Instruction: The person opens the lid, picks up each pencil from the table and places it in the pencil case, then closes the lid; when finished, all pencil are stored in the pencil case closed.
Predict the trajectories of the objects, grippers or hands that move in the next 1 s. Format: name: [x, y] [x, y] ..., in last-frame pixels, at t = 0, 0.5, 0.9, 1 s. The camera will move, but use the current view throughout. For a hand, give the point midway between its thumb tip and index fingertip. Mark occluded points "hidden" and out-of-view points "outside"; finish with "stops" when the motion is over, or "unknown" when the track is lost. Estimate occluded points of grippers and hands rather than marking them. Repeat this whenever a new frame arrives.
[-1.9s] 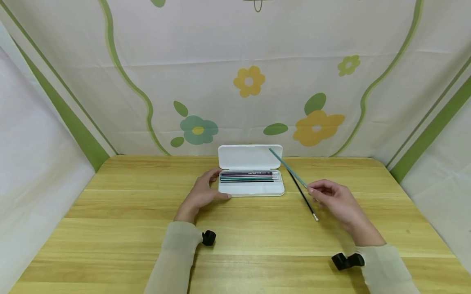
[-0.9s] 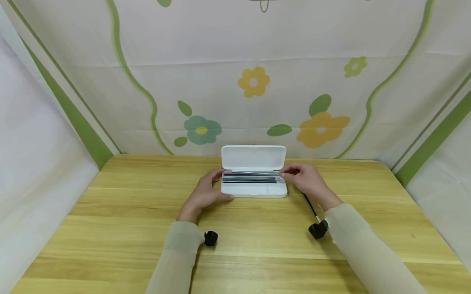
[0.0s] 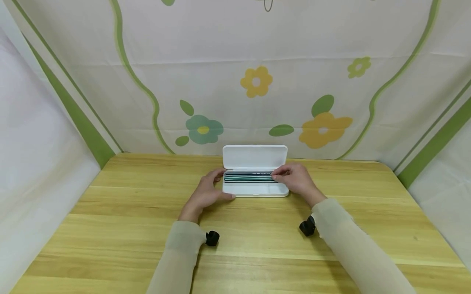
right hand: [274, 178] [273, 177] [280, 173] [285, 171]

